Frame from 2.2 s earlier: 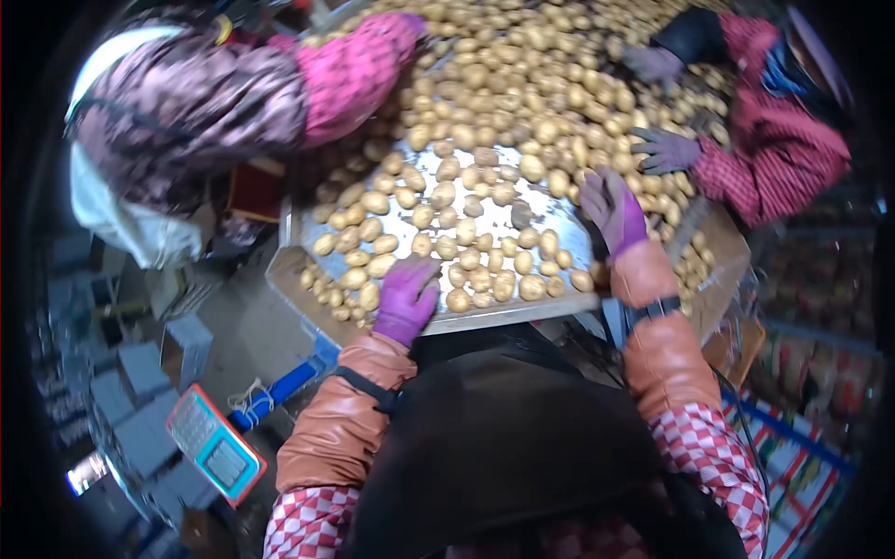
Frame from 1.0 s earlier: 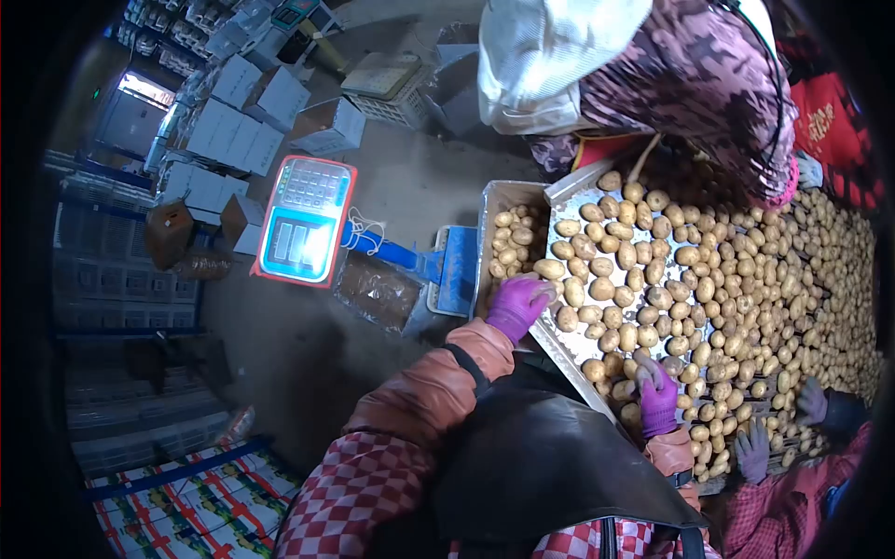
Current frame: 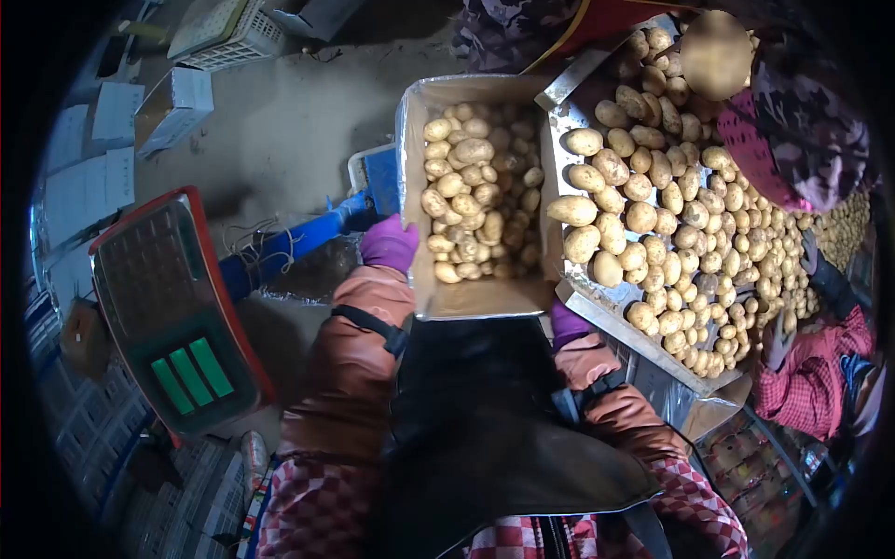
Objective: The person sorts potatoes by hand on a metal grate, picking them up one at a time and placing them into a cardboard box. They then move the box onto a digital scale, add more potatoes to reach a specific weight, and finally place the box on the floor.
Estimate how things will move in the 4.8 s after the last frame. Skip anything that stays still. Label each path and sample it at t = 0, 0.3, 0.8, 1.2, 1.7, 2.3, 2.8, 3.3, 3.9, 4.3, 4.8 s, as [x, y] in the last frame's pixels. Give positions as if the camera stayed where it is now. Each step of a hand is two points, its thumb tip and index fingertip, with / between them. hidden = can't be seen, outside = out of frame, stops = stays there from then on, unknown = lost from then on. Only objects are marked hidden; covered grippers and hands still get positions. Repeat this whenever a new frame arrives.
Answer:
cardboard box of potatoes: [478, 198] [485, 202] [479, 205] [472, 204] hidden hidden hidden hidden hidden hidden [443, 207]
oval yellow potato: hidden hidden hidden hidden hidden hidden hidden [497, 188] [428, 201] [422, 238] hidden
left hand: [413, 225]/[399, 222] [436, 230]/[423, 232] [420, 235]/[407, 235] [388, 232]/[375, 236] [430, 241]/[408, 212] [523, 237]/[509, 204] [502, 221]/[492, 191] [500, 204]/[495, 180] [448, 205]/[432, 185] [428, 244]/[419, 218] [390, 274]/[372, 276]

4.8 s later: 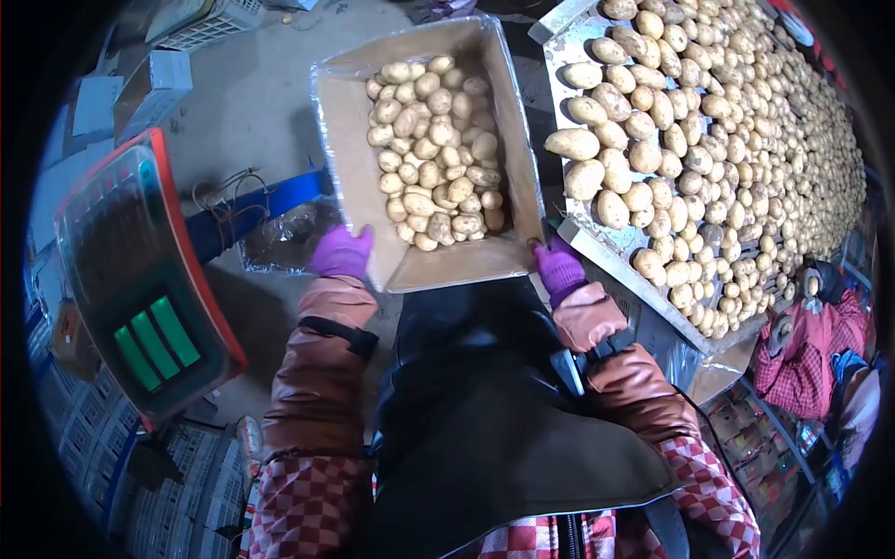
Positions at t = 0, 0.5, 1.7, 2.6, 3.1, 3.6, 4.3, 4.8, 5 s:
cardboard box of potatoes: [431, 154] [442, 153] [506, 127] stops
round blemished potato: hidden hidden [605, 328] [750, 324] [725, 424] hidden hidden hidden hidden
left hand: [376, 226]/[356, 231] [394, 228]/[370, 232] [484, 187]/[487, 176] [707, 282]/[732, 251] [697, 275]/[721, 248] [717, 247]/[722, 217] [683, 220]/[693, 199] [736, 210]/[745, 200] [740, 207]/[746, 200]

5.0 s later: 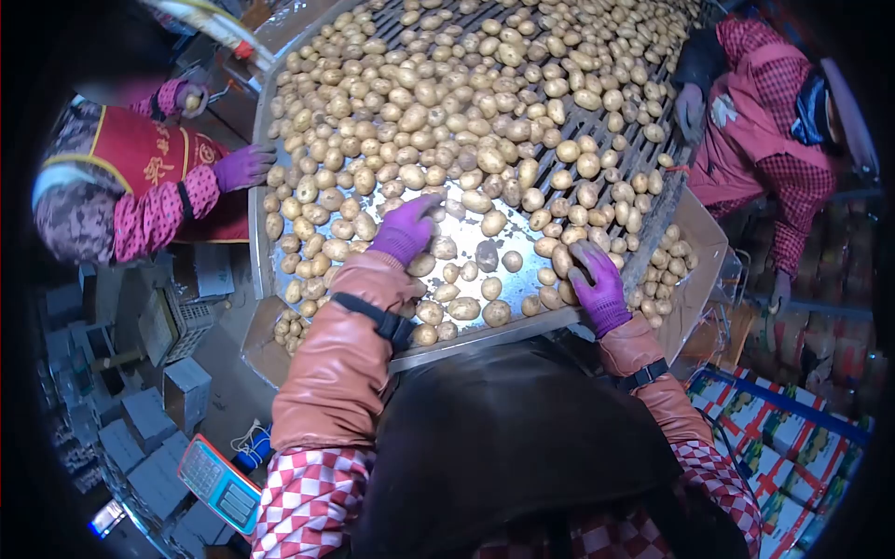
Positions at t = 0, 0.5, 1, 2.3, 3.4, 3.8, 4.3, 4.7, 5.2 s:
handful of small potatoes: hidden hidden hidden hidden hidden hidden [551, 223] [325, 383] hidden
left hand: [433, 225]/[441, 204] [501, 299]/[503, 275] [504, 294]/[501, 275] [401, 300]/[415, 275] [539, 230]/[539, 215] [490, 214]/[486, 199] [495, 273]/[488, 246] [321, 382]/[325, 354] [318, 323]/[301, 312]
right hand: [576, 272]/[577, 249] [599, 277]/[604, 256] [558, 284]/[561, 263] [545, 247]/[540, 217] [559, 220]/[552, 183] [552, 226]/[545, 195] [545, 250]/[540, 204] [344, 401]/[311, 368] [375, 280]/[374, 273]

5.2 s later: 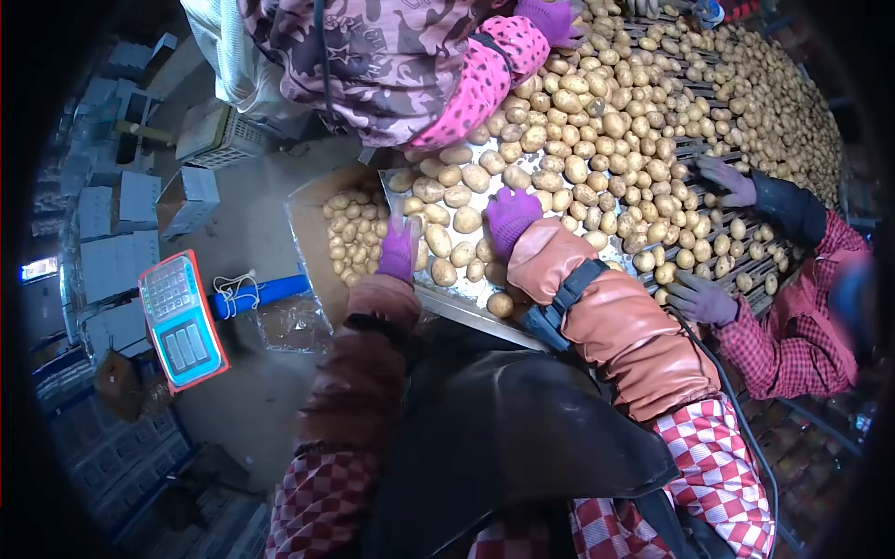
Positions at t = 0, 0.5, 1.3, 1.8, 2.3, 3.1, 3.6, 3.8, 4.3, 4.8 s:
pair of yellow potatoes: hidden hidden hidden hidden hidden [585, 264] [440, 235] hidden hidden hidden
left hand: [413, 223]/[400, 200] [420, 234]/[406, 209] [445, 239]/[415, 215] [437, 234]/[409, 210] [424, 218]/[408, 194] [449, 166]/[445, 138] [378, 211]/[369, 191] [474, 213]/[464, 176] [521, 230]/[501, 201] [531, 228]/[508, 202]
right hand: [496, 224]/[497, 217] [487, 233]/[499, 216] [627, 303]/[624, 288] [478, 278]/[479, 265] [507, 267]/[498, 235] [602, 257]/[584, 237] [437, 251]/[424, 245] [502, 269]/[491, 262] [651, 312]/[643, 295] [669, 297]/[666, 281]

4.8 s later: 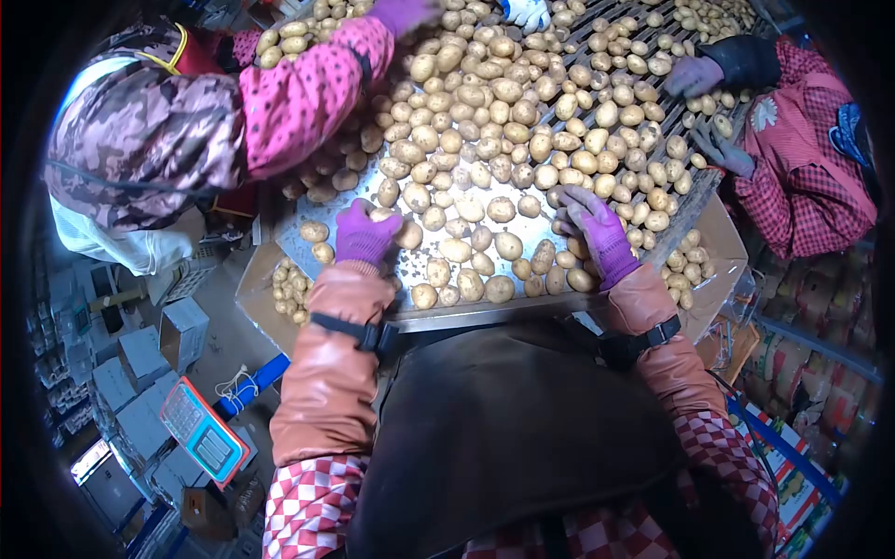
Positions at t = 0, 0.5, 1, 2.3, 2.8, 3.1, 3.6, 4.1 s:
large yellow potato: hidden hidden hidden hidden [627, 199] [638, 227] [629, 243] [649, 271]
left hand: [398, 222]/[372, 210] [461, 264]/[456, 242] [528, 246]/[521, 220] [517, 141]/[513, 112] [578, 119]/[579, 102] [581, 115]/[566, 99] [611, 239]/[607, 208] [513, 114]/[489, 89]
right hand: [571, 209]/[566, 191] [570, 210]/[586, 169] [571, 237]/[550, 223] [521, 138]/[527, 127] [635, 213]/[623, 196] [644, 237]/[630, 220] [639, 252]/[614, 245] [658, 284]/[638, 272]

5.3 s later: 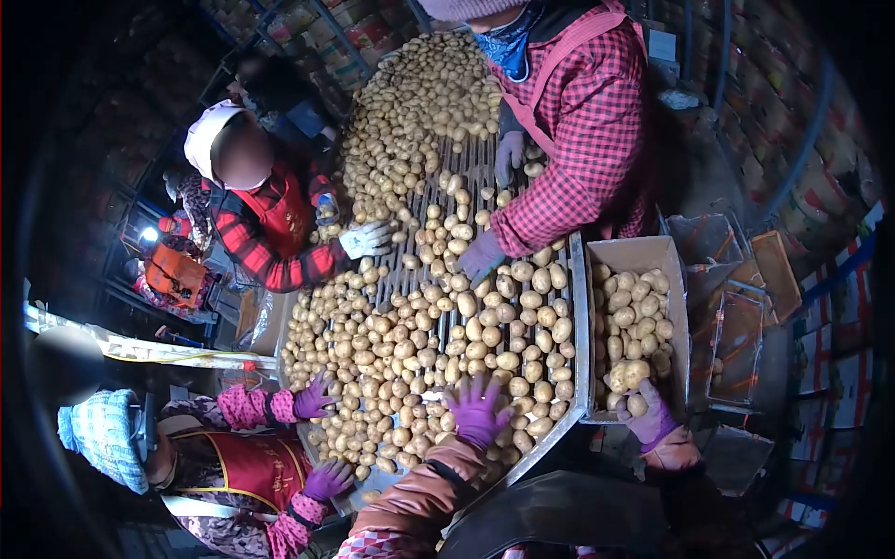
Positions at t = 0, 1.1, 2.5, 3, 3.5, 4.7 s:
large yellow potato: [629, 375] [831, 253] hidden hidden hidden hidden
handful of oval potatoes: hidden hidden [446, 466] [433, 467] [443, 464] [389, 514]
small yellow potato: hidden hidden hidden [527, 299] [534, 320] hidden
left hand: [503, 404]/[488, 376] [503, 423]/[496, 391] [446, 448]/[460, 444] [426, 448]/[446, 450] [441, 444]/[457, 442] [373, 511]/[382, 494]
right hand: [646, 380]/[628, 375] [823, 259]/[830, 251] [519, 356]/[517, 341] [525, 327]/[523, 315] [538, 331]/[537, 323] [543, 380]/[537, 352]

